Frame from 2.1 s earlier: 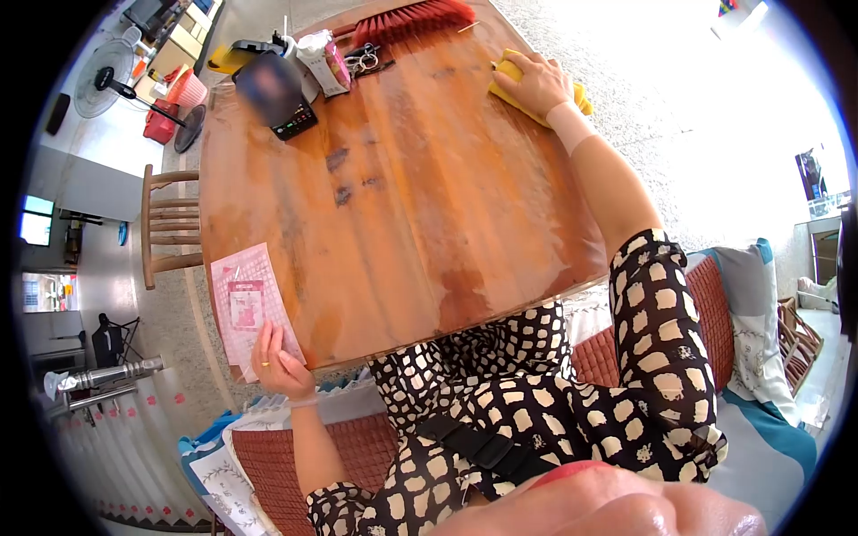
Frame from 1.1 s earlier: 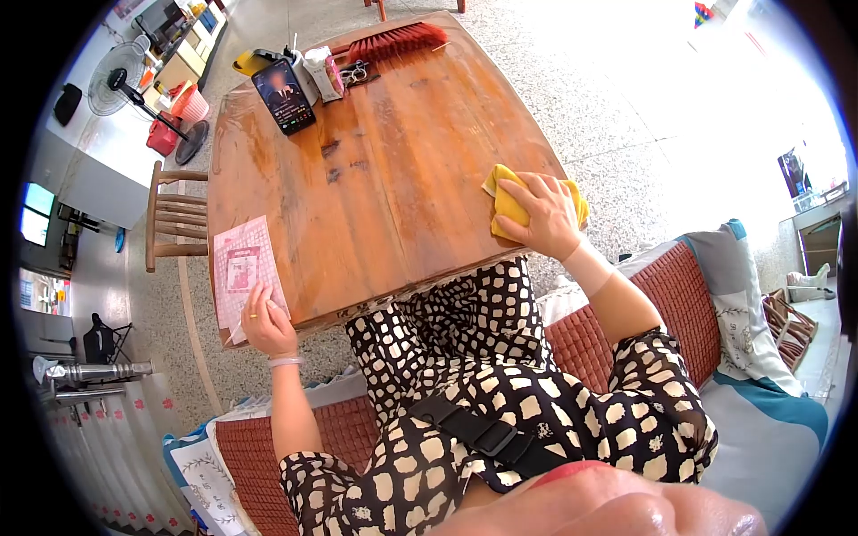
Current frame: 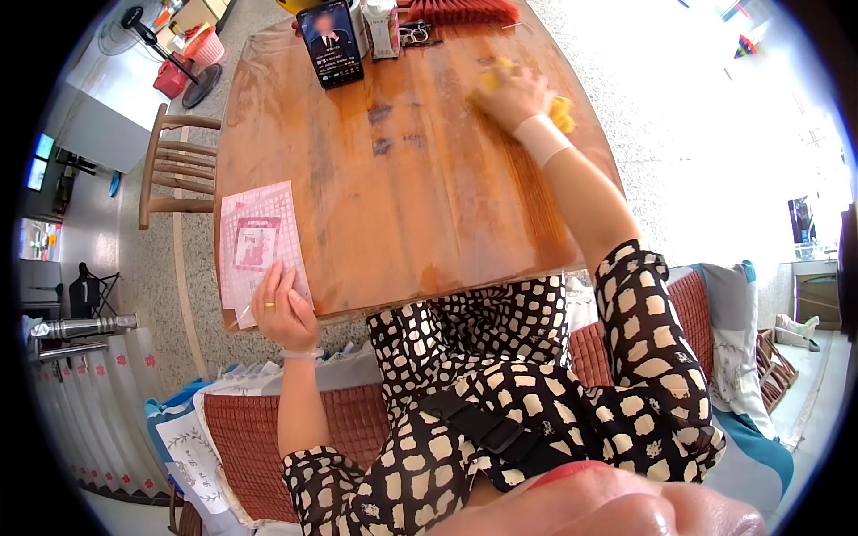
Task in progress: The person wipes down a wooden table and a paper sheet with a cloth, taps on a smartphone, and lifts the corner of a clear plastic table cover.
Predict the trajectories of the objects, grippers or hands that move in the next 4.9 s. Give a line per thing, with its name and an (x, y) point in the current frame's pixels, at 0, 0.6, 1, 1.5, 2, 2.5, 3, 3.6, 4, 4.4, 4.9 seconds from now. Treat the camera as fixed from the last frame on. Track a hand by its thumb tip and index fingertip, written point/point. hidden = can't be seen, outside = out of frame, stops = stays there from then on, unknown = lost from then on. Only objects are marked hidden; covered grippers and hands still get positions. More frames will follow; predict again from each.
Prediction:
yellow cloth: (520, 98) (362, 244) (550, 239) (580, 154) (560, 73) (567, 109) (587, 206) (531, 121) (391, 167) (400, 244) (551, 147)
left hand: (291, 290)/(290, 271) (292, 289)/(291, 270) (289, 286)/(290, 268) (291, 287)/(291, 269) (290, 288)/(291, 268) (290, 290)/(290, 270) (289, 289)/(290, 273) (291, 288)/(290, 271) (290, 290)/(291, 273) (291, 286)/(290, 271) (273, 177)/(298, 134)
right hand: (480, 84)/(501, 70) (327, 293)/(313, 255) (516, 259)/(517, 215) (551, 147)/(556, 119) (530, 52)/(542, 46) (537, 97)/(546, 77) (565, 210)/(571, 176) (494, 104)/(507, 84) (341, 190)/(344, 151) (366, 280)/(346, 240) (525, 140)/(530, 114)

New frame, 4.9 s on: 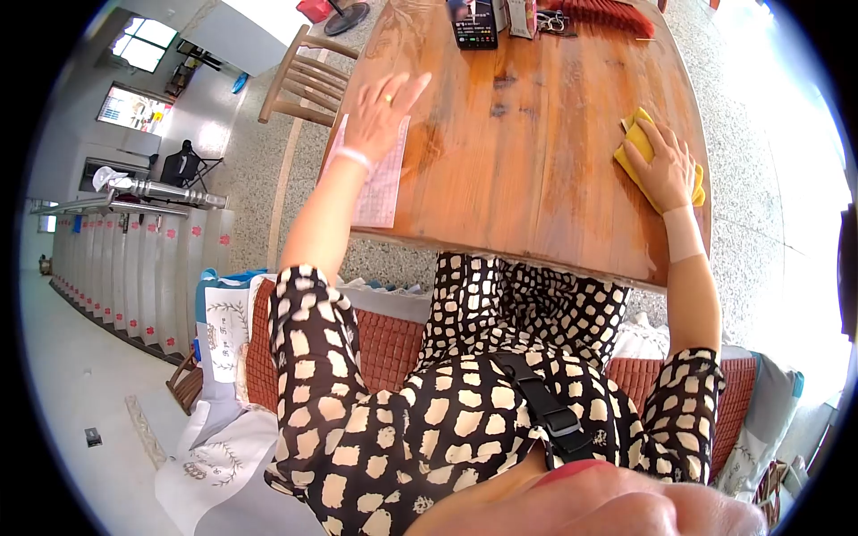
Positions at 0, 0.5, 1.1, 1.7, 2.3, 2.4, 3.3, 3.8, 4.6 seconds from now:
yellow cloth: (654, 161) (654, 155) (652, 152) (655, 157) (530, 208) (499, 199) (664, 149) (668, 146) (668, 102)
left hand: (395, 106)/(426, 76) (422, 50)/(462, 29) (419, 46)/(458, 29) (387, 113)/(382, 80) (385, 127)/(375, 106) (385, 128)/(375, 107) (388, 128)/(372, 110) (462, 72)/(421, 48) (488, 53)/(446, 39)
right hand: (631, 146)/(642, 123) (633, 148)/(644, 123) (634, 147)/(644, 122) (631, 145)/(643, 122) (486, 225)/(486, 187) (456, 222)/(454, 186) (638, 122)/(654, 107) (643, 123)/(658, 110) (644, 78)/(656, 71)

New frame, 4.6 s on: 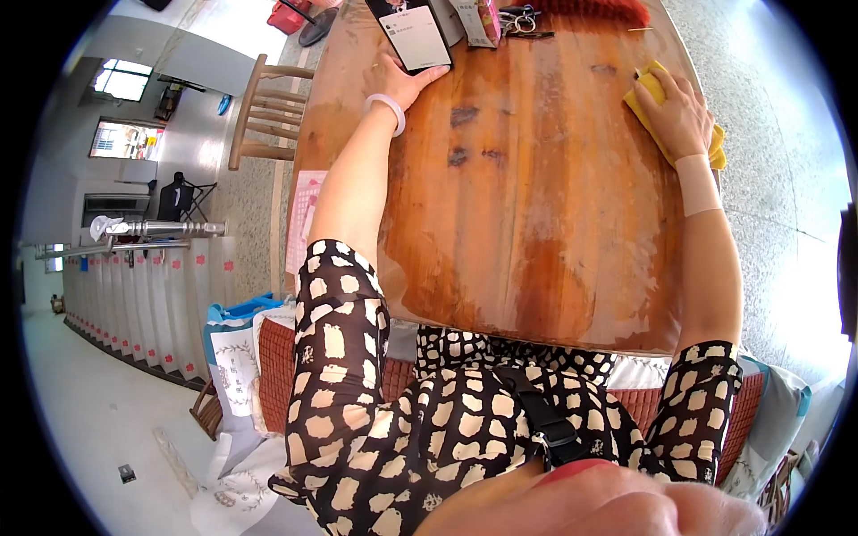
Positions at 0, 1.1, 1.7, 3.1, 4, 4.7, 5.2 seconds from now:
yellow cloth: (672, 117) (671, 114) (672, 114) (690, 198) (406, 209) (676, 308) (686, 210)
left hand: (445, 74)/(396, 62) (373, 17)/(393, 27) (358, 86)/(346, 95) (341, 167)/(318, 145) stops
right hand: (641, 87)/(657, 73) (640, 89)/(656, 74) (642, 89)/(658, 73) (663, 170)/(685, 147) (358, 245)/(358, 202) (653, 312)/(677, 279) (656, 191)/(674, 159)

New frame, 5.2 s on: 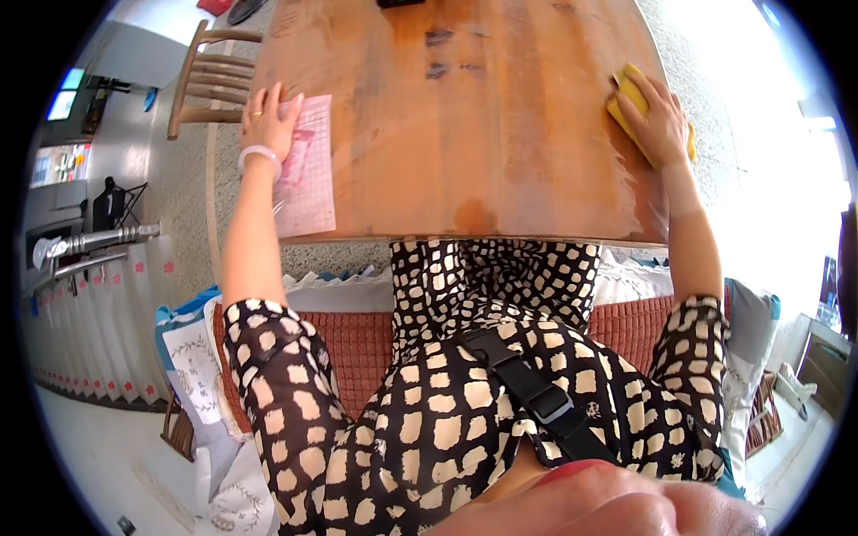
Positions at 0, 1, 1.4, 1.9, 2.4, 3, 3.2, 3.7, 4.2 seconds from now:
yellow cloth: (648, 118) (499, 63) (468, 106) (490, 63) (525, 28) (393, 62) (299, 60) (331, 61) (559, 22)
left hand: (298, 102)/(275, 84) (296, 103)/(274, 85) (305, 96)/(284, 80) (538, 105)/(537, 48) (583, 67)/(555, 12) (431, 91)/(415, 45) (335, 49)/(302, 33) (383, 55)/(332, 34) (611, 51)/(586, 7)
right hand: (622, 99)/(633, 76) (439, 74)/(445, 39) (576, 45)/(573, 28) (686, 72)/(671, 65) (667, 66)/(654, 64) (661, 67)/(648, 66) (662, 68)/(650, 66) (668, 65)/(654, 62) (693, 76)/(681, 69)

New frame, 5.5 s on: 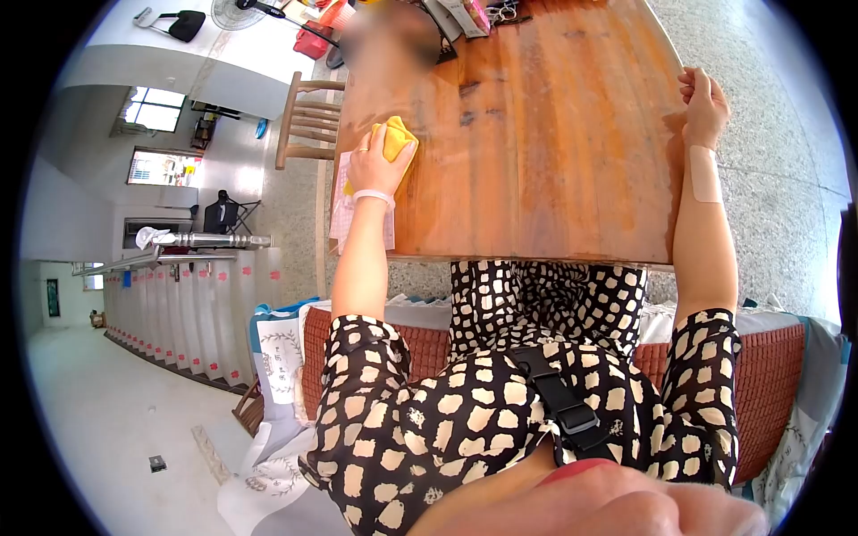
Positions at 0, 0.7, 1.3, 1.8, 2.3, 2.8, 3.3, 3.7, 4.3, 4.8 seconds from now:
yellow cloth: (389, 149) (456, 210) (510, 79) (568, 229) (607, 130) (592, 114) (485, 152) (383, 121) (349, 149) (344, 213)
left hand: (411, 146)/(383, 127) (494, 236)/(475, 186) (559, 92)/(533, 54) (595, 284)/(613, 231) (645, 160)/(643, 113) (637, 153)/(624, 96) (513, 181)/(504, 131) (405, 121)/(382, 100) (364, 142)/(341, 131) (362, 223)/(336, 203)

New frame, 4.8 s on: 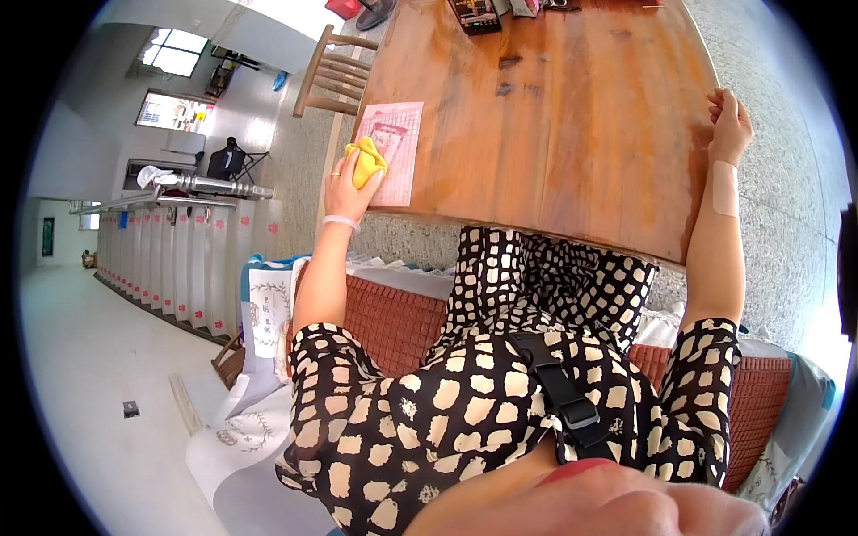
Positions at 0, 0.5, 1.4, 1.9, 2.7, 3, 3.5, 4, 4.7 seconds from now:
yellow cloth: (361, 165) (405, 167) (542, 109) stops
clear plastic table cover: (536, 105) (536, 105) (536, 105) (536, 105) (518, 130) (527, 127) (521, 129) stops
left hand: (379, 177)/(355, 153) (436, 174)/(412, 145) (482, 131)/(469, 103) (390, 230)/(403, 221) (363, 223)/(366, 214) (360, 201)/(362, 196) (348, 203)/(357, 204) (370, 200)/(355, 176) (371, 183)/(359, 160)
right hand: (723, 91)/(712, 88) (717, 86)/(707, 83) (719, 93)/(709, 92) (463, 253)/(461, 252) (454, 248)/(441, 242) (463, 249)/(453, 242) (455, 249)/(443, 243) stops

